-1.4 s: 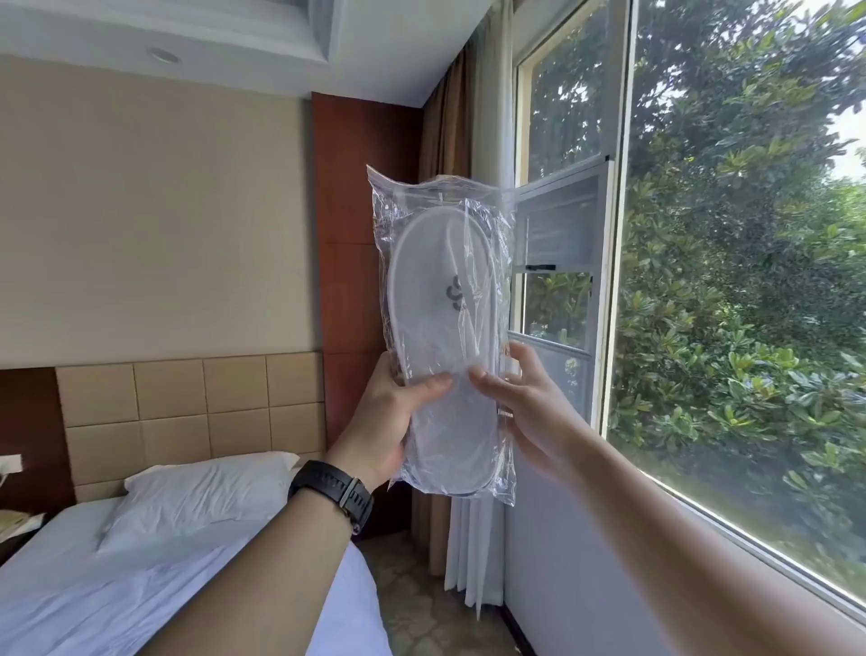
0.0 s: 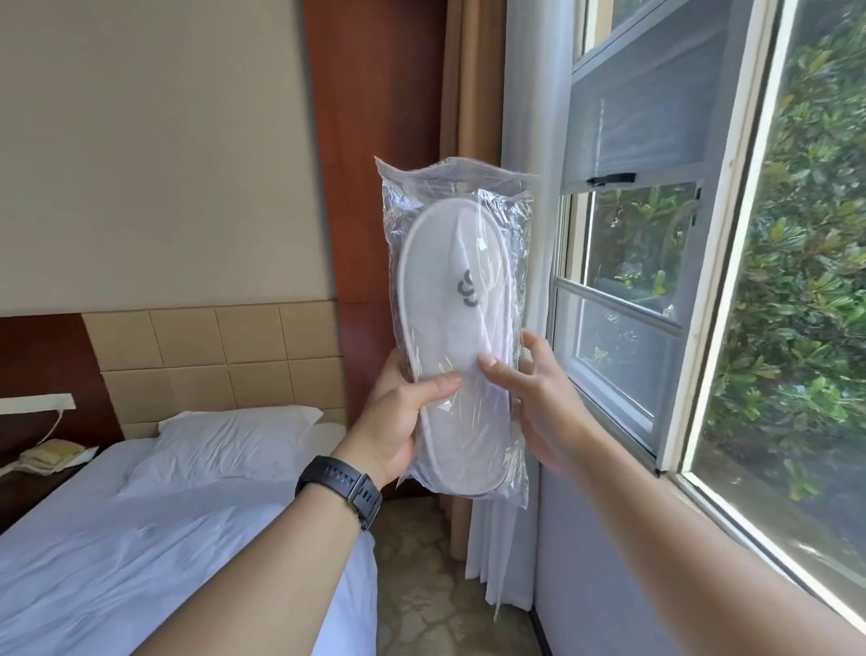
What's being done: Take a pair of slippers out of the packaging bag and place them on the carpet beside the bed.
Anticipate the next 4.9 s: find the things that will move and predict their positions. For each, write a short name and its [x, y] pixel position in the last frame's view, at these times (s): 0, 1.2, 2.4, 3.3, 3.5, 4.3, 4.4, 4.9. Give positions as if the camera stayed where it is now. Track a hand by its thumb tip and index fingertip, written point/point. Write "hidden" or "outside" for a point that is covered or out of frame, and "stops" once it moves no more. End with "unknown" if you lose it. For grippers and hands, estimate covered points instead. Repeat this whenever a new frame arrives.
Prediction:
white slipper with folded upper: [457, 345] [474, 648] outside outside outside outside outside outside
clear plastic bag: [456, 331] [473, 636] outside outside outside outside outside outside
left hand: [461, 380]/[457, 348] outside/[472, 646] outside outside outside outside outside outside
right hand: [477, 364]/[511, 322] outside/[495, 639] outside outside outside outside outside outside

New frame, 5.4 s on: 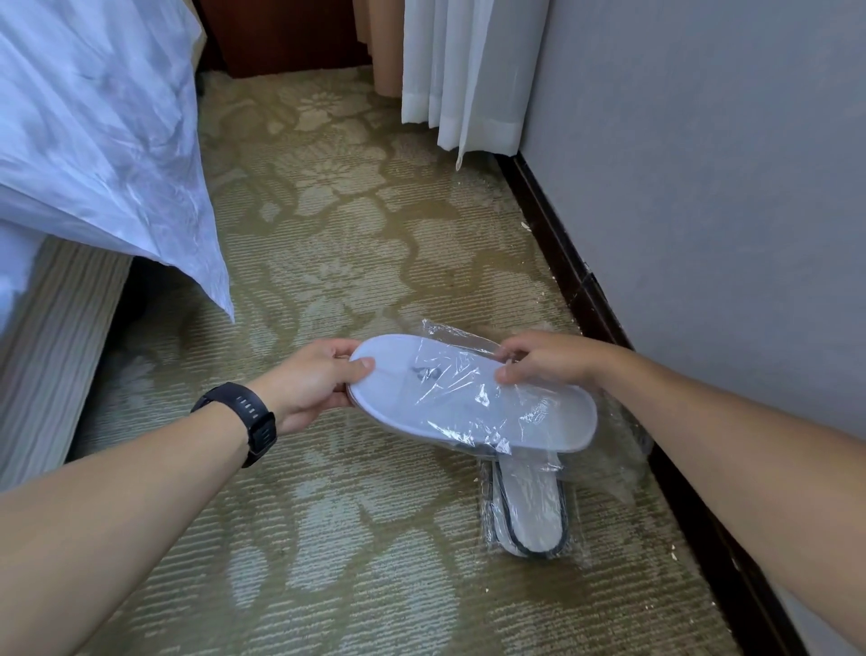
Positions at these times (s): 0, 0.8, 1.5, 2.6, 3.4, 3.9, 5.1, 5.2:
white slipper with folded upper: [471, 399] [468, 400] [450, 397] [379, 349] [387, 337] [312, 421] [228, 499] [223, 500]
white slipper with flower logo: hidden hidden hidden hidden [364, 425] hidden [219, 528] [217, 526]
clear plastic bag: [528, 410] [558, 436] [565, 460] [614, 483] [586, 506] [586, 506] hidden hidden
left hand: [370, 367]/[380, 364] [361, 359]/[377, 358] [349, 351]/[368, 347] [275, 326]/[293, 320] [331, 405]/[345, 399] [336, 509]/[348, 502] [230, 529]/[238, 501] [229, 528]/[237, 499]
right hand: [492, 376]/[496, 377] [451, 379]/[446, 341] [458, 382]/[454, 355] [524, 319]/[527, 331] [400, 372]/[415, 365] [354, 427]/[342, 410] [262, 471]/[250, 473] [239, 501]/[249, 479]

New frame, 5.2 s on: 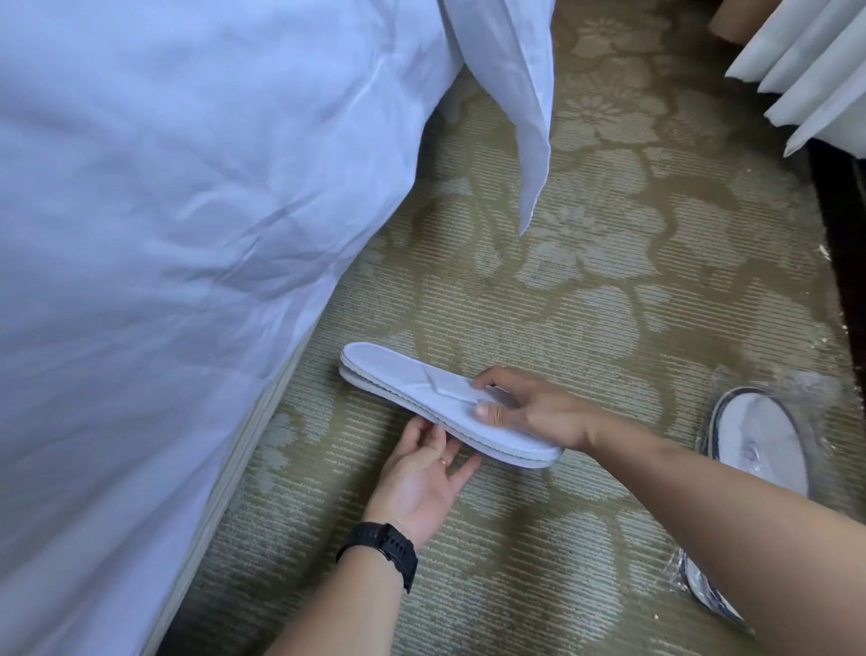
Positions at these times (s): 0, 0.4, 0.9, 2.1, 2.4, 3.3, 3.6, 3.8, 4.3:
white slipper with folded upper: [447, 396] [448, 393] [447, 394] [441, 386] [442, 390] [432, 380] [426, 373] stops
white slipper with flower logo: [436, 417] [440, 416] [434, 426] [425, 464] [422, 459] [415, 450] [411, 442] stops
left hand: [448, 425]/[451, 401] [455, 418]/[452, 390] [447, 415]/[444, 396] [421, 462]/[384, 498] [518, 525]/[507, 479] [496, 498]/[505, 465] [490, 490]/[500, 456] stops
right hand: [471, 407]/[469, 389] [479, 438]/[467, 404] [474, 428]/[464, 404] [474, 406]/[463, 368] [502, 426]/[473, 374] [504, 431]/[472, 386] [502, 427]/[468, 382] stops

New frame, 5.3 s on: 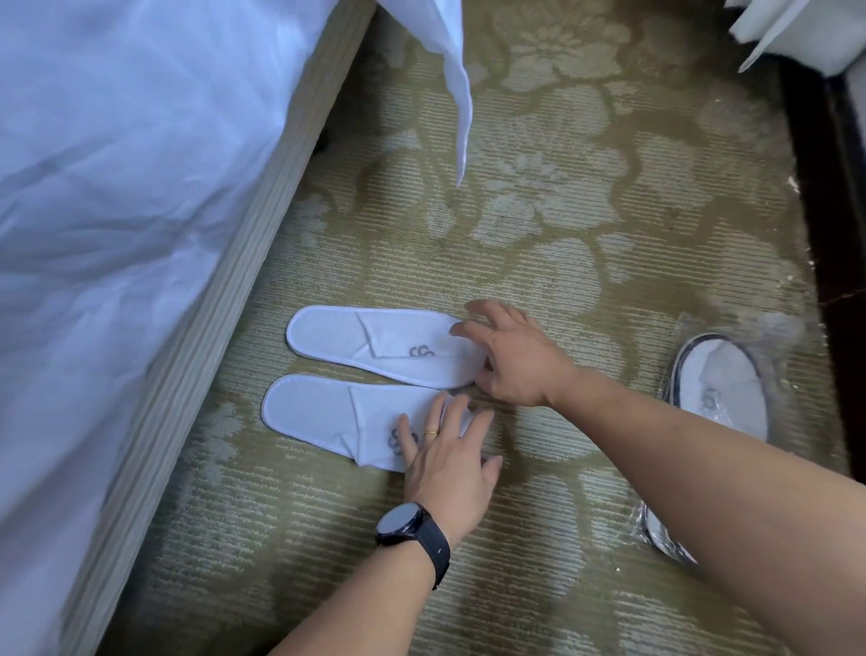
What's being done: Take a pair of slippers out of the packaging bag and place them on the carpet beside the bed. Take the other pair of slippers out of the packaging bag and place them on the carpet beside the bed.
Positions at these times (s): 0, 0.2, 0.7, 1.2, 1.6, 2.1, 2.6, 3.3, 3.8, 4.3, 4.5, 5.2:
white slipper with folded upper: [386, 344] [415, 340] [415, 340] [415, 340] [415, 340] [415, 340] [415, 340] [415, 340] [415, 340] [415, 340] [415, 340] hidden
white slipper with flower logo: [368, 422] [345, 412] [345, 412] [345, 412] [345, 412] [345, 412] [345, 412] [345, 412] [345, 412] [345, 412] hidden hidden
clear plastic bag: hidden hidden [836, 579] [836, 579] [836, 579] [763, 466] [739, 456] [714, 374] outside hidden hidden hidden
bagged pair of gray-trimmed slippers: [717, 408] [717, 408] [717, 408] [719, 462] [723, 461] [717, 457] [705, 454] [678, 388] [785, 215] hidden hidden hidden
left hand: [495, 454]/[490, 415] [549, 462]/[538, 418] [691, 465]/[650, 437] [752, 493]/[677, 444] [791, 510]/[717, 477] [680, 413]/[675, 372] [690, 419]/[637, 377] [680, 372]/[631, 347] [805, 157]/[684, 150] unknown
right hand: [479, 379]/[456, 333] [521, 369]/[500, 323] [657, 373]/[641, 324] [711, 390]/[699, 341] [723, 393]/[708, 347] [790, 377]/[806, 335] [749, 409]/[760, 415] [708, 375]/[698, 374] outside/[845, 182] unknown

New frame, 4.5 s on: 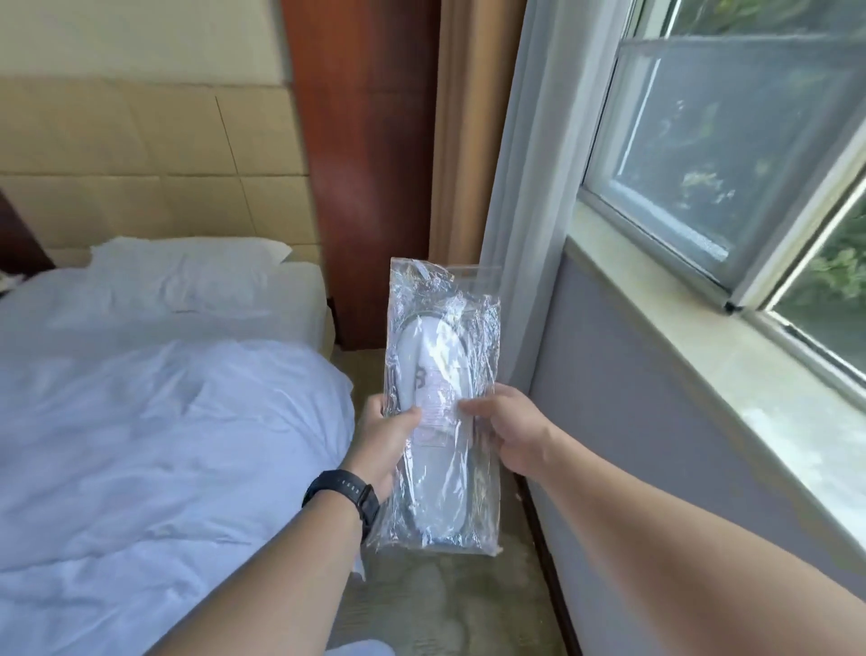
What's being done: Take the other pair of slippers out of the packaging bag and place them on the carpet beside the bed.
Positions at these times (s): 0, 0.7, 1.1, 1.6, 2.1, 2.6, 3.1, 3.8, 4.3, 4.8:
bagged pair of gray-trimmed slippers: [434, 423] outside outside outside outside hidden hidden hidden hidden hidden
left hand: [424, 412]/[411, 399] outside outside outside unknown
right hand: [461, 415]/[462, 410] outside outside outside unknown

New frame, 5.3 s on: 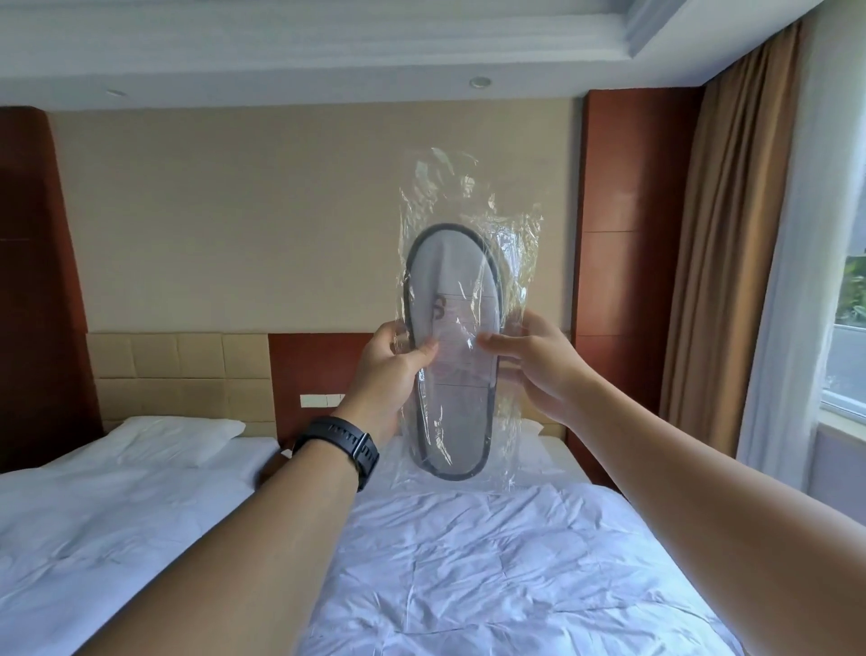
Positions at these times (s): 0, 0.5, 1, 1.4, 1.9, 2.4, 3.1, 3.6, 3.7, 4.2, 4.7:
clear plastic bag: [461, 327] [351, 319] [253, 315] [163, 323] [135, 335] [191, 332] [235, 361] [226, 395] [228, 404] [239, 472] [246, 562]
bagged pair of gray-trimmed slippers: [452, 352] [342, 339] [246, 333] [156, 339] [129, 348] [185, 344] [230, 370] [220, 402] [222, 411] [233, 478] [238, 571]
left hand: [437, 345]/[430, 330] [331, 337]/[329, 326] [237, 327]/[235, 318] [151, 337]/[150, 330] [124, 347]/[121, 342] [178, 345]/[179, 341] [224, 368]/[227, 363] [216, 398]/[221, 393] [217, 407]/[223, 400] [228, 475]/[233, 471] [233, 570]/[237, 566]
right hand: [474, 346]/[490, 332] [360, 336]/[374, 326] [263, 329]/[271, 321] [169, 337]/[174, 330] [143, 346]/[146, 341] [194, 342]/[201, 337] [239, 366]/[245, 362] [230, 401]/[233, 397] [231, 408]/[235, 404] [243, 474]/[250, 474] [248, 570]/[257, 566]

